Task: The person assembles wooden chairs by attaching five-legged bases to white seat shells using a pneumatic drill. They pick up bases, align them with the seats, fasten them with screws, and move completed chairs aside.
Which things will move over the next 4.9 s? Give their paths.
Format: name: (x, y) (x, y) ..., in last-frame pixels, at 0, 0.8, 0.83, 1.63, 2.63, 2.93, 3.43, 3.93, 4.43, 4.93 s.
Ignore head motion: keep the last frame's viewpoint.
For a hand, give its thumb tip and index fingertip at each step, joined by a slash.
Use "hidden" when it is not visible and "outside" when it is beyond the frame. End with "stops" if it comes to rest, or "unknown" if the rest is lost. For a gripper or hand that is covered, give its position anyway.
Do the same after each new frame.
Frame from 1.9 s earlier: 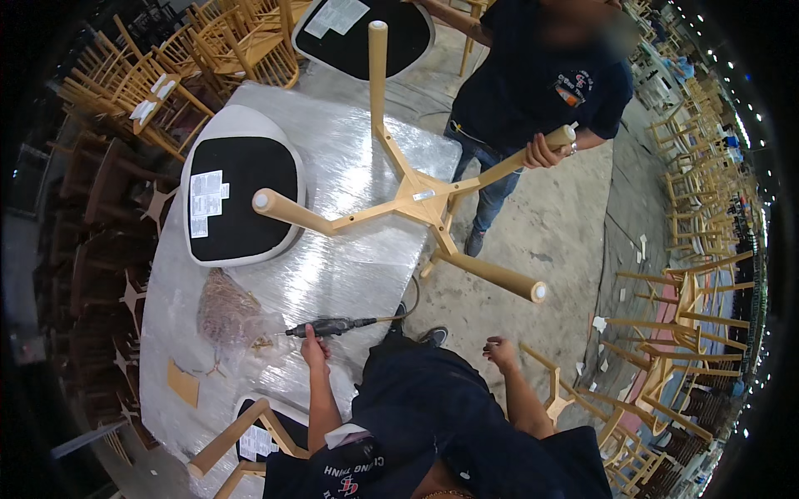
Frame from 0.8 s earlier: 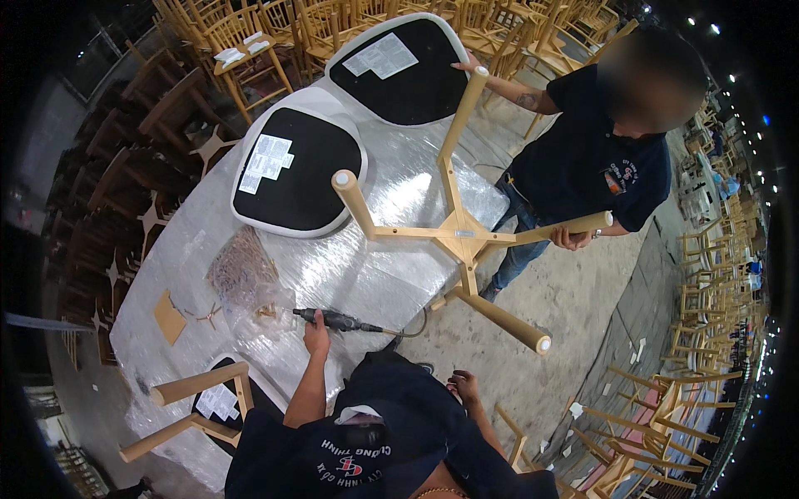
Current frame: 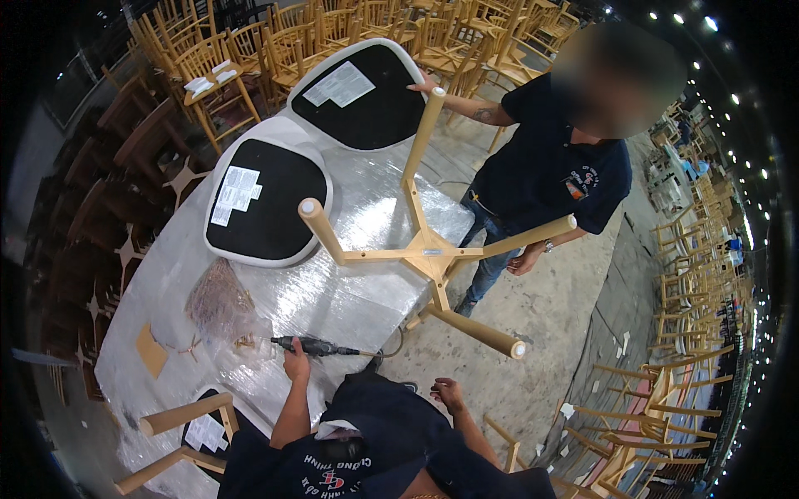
left hand: (295, 324)/(293, 342) (294, 328)/(292, 343) (295, 328)/(293, 343) (297, 327)/(295, 341) (298, 325)/(301, 341) (301, 325)/(296, 342) (307, 328)/(304, 346) (313, 322)/(303, 347) (360, 312)/(336, 326) (321, 314)/(314, 333)
right hand: (433, 381)/(432, 376) (432, 387)/(431, 383) (432, 387)/(431, 383) (431, 391)/(430, 386) (440, 369)/(438, 364) (443, 353)/(452, 343) (436, 384)/(447, 377) (434, 405)/(433, 405) (449, 425)/(448, 424) (427, 425)/(426, 425)

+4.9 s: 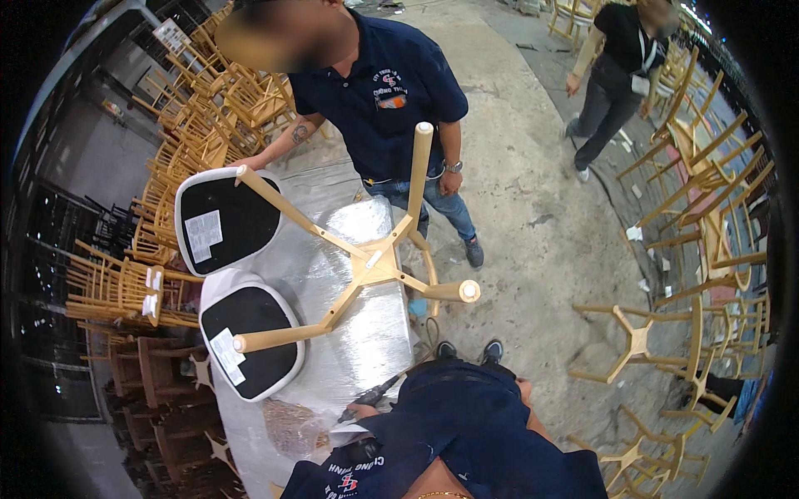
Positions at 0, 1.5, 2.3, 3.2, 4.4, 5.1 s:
wooden chair frame with white foot pads and sticker: (375, 262) (368, 265) (383, 253) (527, 92) (321, 106) (298, 132)
left hand: (338, 384)/(355, 396) (349, 395)/(366, 405) (476, 255)/(464, 244) (437, 41)/(438, 43) (351, 160)/(358, 156) (361, 99)/(370, 94)
right hand: (514, 374)/(514, 373) (444, 304)/(448, 282) (542, 304)/(543, 297) (654, 144)/(635, 119) (313, 67)/(314, 73) (259, 116)/(266, 125)

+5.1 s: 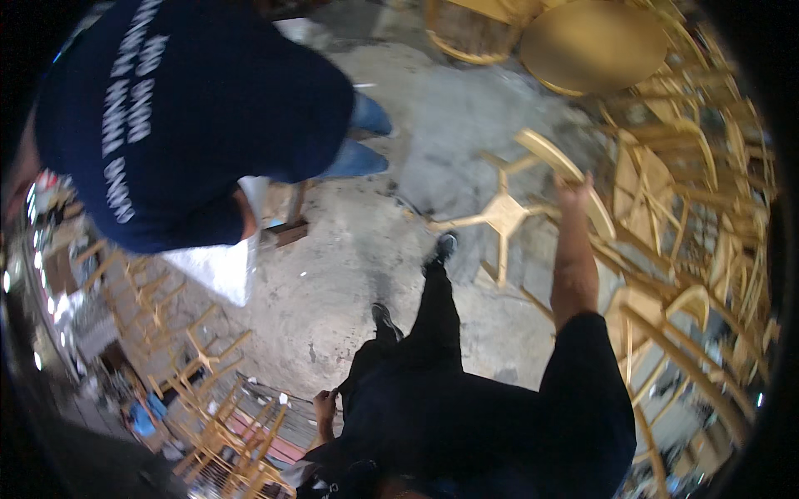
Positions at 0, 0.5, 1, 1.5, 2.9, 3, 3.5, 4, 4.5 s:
wooden chair frame with white foot pads and sticker: (504, 213) (451, 264) (451, 264) (451, 264) hidden hidden hidden hidden hidden
left hand: (341, 378)/(341, 390) (166, 475)/(161, 470) (146, 483)/(133, 469) (183, 357)/(183, 358) (129, 240)/(131, 239) (130, 237)/(132, 236) (138, 247)/(140, 246) (141, 243)/(143, 243) (141, 240)/(145, 241)
right hand: (591, 165)/(573, 163) (399, 293)/(402, 292) (284, 290)/(286, 285) (173, 278)/(177, 272) (188, 221)/(191, 215) (199, 214)/(206, 212) (213, 204)/(222, 207) (148, 161)/(149, 146) (164, 168)/(166, 147)

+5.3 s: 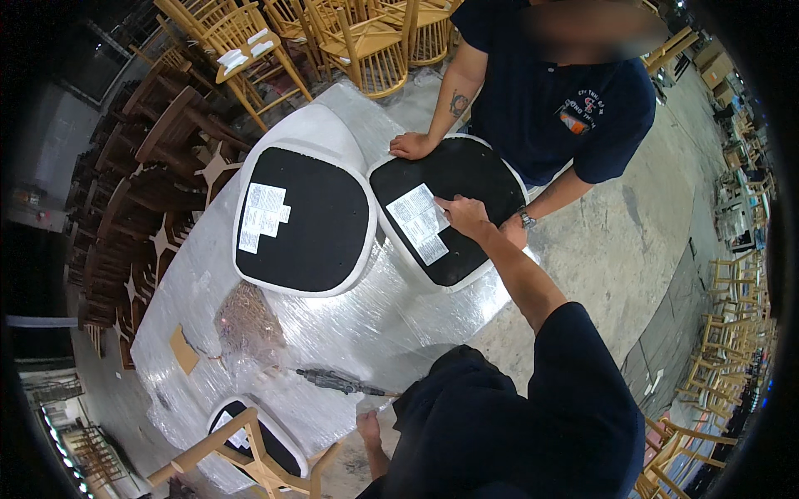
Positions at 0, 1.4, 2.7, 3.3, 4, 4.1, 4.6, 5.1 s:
black pneumatic drill: (331, 379) (331, 379) (331, 379) (331, 380) (336, 391) (330, 406) (285, 418) hidden
white seat with black labeled underside: (303, 220) (303, 220) (300, 222) (324, 267) (373, 332) (379, 345) (372, 340) (372, 340)
left hand: (376, 404)/(375, 410) (376, 404)/(379, 412) (375, 402)/(368, 403) (341, 366)/(346, 385) (324, 393)/(325, 397) (316, 405)/(316, 409) (297, 404)/(302, 411) (438, 464)/(431, 473)
right hand: (449, 211)/(435, 200) (446, 260)/(444, 244) (372, 258)/(376, 246) (377, 292)/(375, 290) (423, 375)/(423, 363) (423, 388)/(424, 374) (444, 403)/(443, 393) outside

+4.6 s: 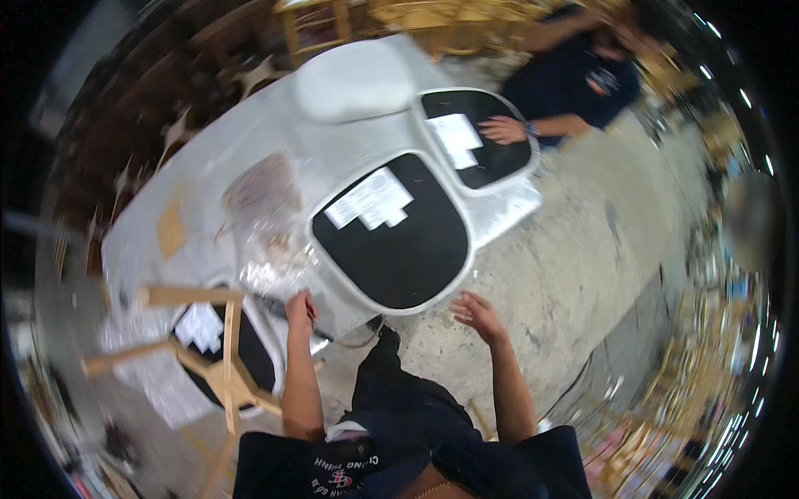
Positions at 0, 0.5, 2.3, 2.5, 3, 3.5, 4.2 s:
plain wooden chair frame: hidden (491, 486) (470, 477) (503, 474) (602, 496) (531, 343) (435, 268)
left hand: (306, 283)/(309, 292) (446, 377)/(438, 389) (473, 491)/(469, 479) (538, 486)/(538, 461) outside (474, 425)/(478, 404) (381, 292)/(386, 307)
right hand: (465, 294)/(459, 292) (428, 463)/(423, 464) (467, 483)/(469, 481) outside (634, 430)/(658, 417) (613, 253)/(614, 258) (459, 237)/(458, 239)

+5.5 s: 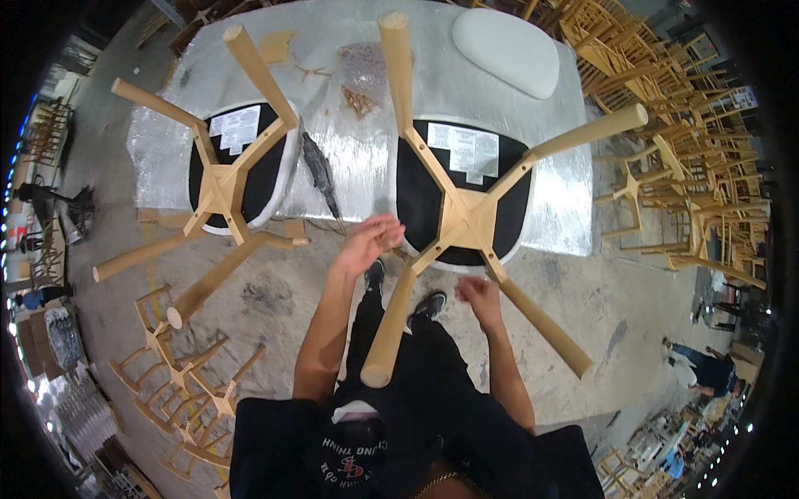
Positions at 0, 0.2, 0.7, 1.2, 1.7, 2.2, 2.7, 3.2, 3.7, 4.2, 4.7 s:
handful of copper-colored screws: hidden (402, 222) (402, 205) (402, 144) hidden hidden hidden (426, 248) hidden hidden hidden
left hand: (385, 223)/(390, 217) (406, 197)/(409, 193) (415, 188)/(410, 182) (406, 136)/(403, 135) (422, 145)/(424, 143) (449, 167)/(437, 157) (416, 208)/(412, 192) (425, 250)/(424, 242) (444, 264)/(444, 256) (427, 239)/(422, 234) (570, 415)/(556, 389)
right hand: (462, 278)/(459, 279) (432, 218)/(434, 216) (512, 169)/(512, 157) (521, 162)/(526, 160) (518, 167)/(522, 160) (472, 181)/(466, 178) (512, 210)/(516, 209) (507, 270)/(510, 267) (500, 268)/(502, 268) (495, 260)/(502, 260) (486, 260)/(491, 250)

